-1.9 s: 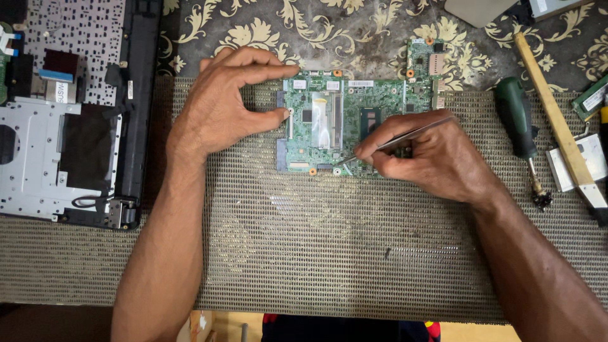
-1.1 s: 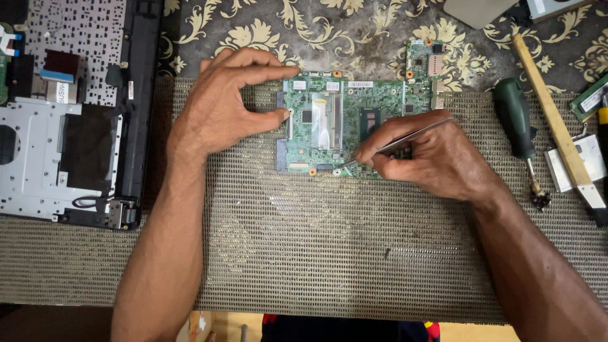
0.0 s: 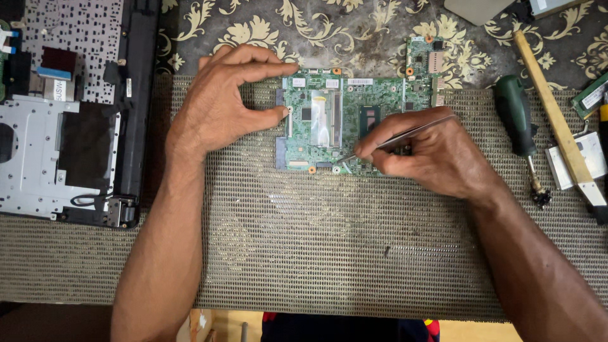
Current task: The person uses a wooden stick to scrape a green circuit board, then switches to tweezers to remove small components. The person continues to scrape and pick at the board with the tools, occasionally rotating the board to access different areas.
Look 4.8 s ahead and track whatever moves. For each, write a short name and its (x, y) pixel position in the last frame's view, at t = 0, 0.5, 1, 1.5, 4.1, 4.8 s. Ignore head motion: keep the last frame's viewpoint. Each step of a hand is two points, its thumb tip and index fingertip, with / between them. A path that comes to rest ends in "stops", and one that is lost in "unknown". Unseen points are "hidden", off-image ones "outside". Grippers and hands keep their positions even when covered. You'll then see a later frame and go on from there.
metal tweezers: (395, 139) (395, 140) (394, 141) (415, 244) (408, 251) (408, 251)
long wooden-handled brush: (557, 123) (557, 123) (557, 123) (557, 123) hidden (525, 171)
right hand: (370, 156)/(363, 155) (371, 157)/(363, 156) (371, 159)/(365, 158) (430, 258)/(400, 220) outside (348, 183)/(345, 184)

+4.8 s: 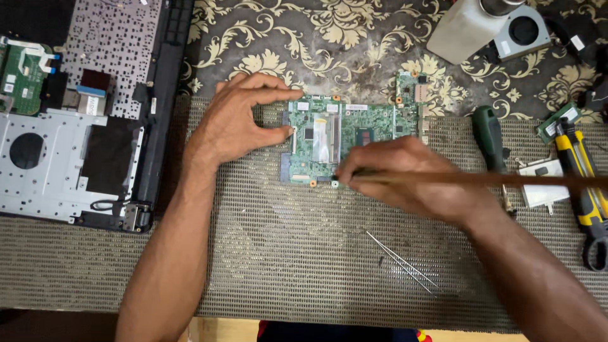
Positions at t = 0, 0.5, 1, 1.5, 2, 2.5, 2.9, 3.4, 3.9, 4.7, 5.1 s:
long wooden-handled brush: (494, 180) (486, 197) (479, 153) (458, 130) (474, 154) (471, 157) (469, 151) (449, 127) (432, 147) (444, 190) (453, 185)
right hand: (348, 193)/(345, 194) (354, 169)/(350, 182) (344, 179)/(333, 175) (342, 185)/(344, 193) (348, 189)/(341, 177) (337, 177)/(340, 179) (334, 181)/(337, 183) (374, 175)/(340, 207) (332, 174)/(330, 172) (332, 174)/(329, 190) (369, 178)/(379, 188)

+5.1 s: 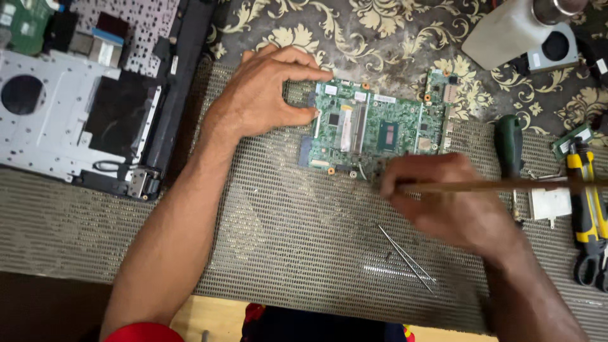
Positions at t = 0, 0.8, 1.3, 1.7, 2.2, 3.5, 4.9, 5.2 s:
long wooden-handled brush: (503, 185) (493, 213) (492, 200) (488, 206) (495, 113) (515, 151) (441, 69) (404, 102)
right hand: (394, 172)/(402, 183) (379, 186)/(381, 182) (358, 173)/(359, 167) (359, 168)/(360, 172) (369, 172)/(368, 176) (388, 167)/(380, 158) (366, 152)/(369, 164) (335, 145)/(308, 171)

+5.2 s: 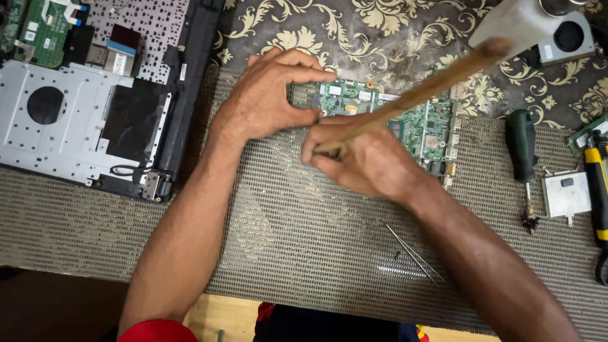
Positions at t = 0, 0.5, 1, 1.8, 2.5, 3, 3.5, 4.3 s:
long wooden-handled brush: (409, 101) (471, 126) (508, 124) (514, 112) (498, 133) (562, 146) (523, 184) (556, 143)
right hand: (340, 145)/(314, 171) (358, 163)/(359, 180) (392, 150)/(384, 161) (375, 175)/(375, 171) (375, 169)/(376, 170) (418, 165)/(415, 154) (405, 141)/(390, 142) (405, 174)/(397, 175)

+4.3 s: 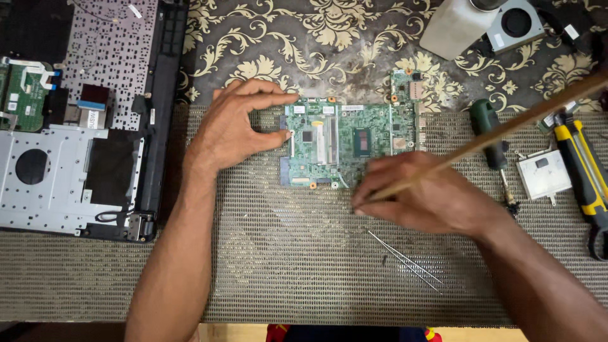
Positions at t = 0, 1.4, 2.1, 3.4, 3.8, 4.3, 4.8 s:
green circuit board: (351, 144) (351, 144) (353, 144) (349, 132) (356, 138) (356, 139) (364, 126)
long wooden-handled brush: (485, 141) (551, 133) (556, 135) stops
left hand: (285, 140)/(294, 103) (288, 141)/(292, 100) (287, 141)/(293, 99) (269, 130)/(280, 108) (281, 140)/(289, 129) (292, 129)/(277, 74) (285, 143)/(257, 126)
right hand: (366, 184)/(361, 185) (537, 184)/(557, 154) (423, 198)/(427, 156) (431, 132)/(420, 104) (424, 116)/(403, 79) (395, 221)/(408, 173) (451, 177)/(439, 139)

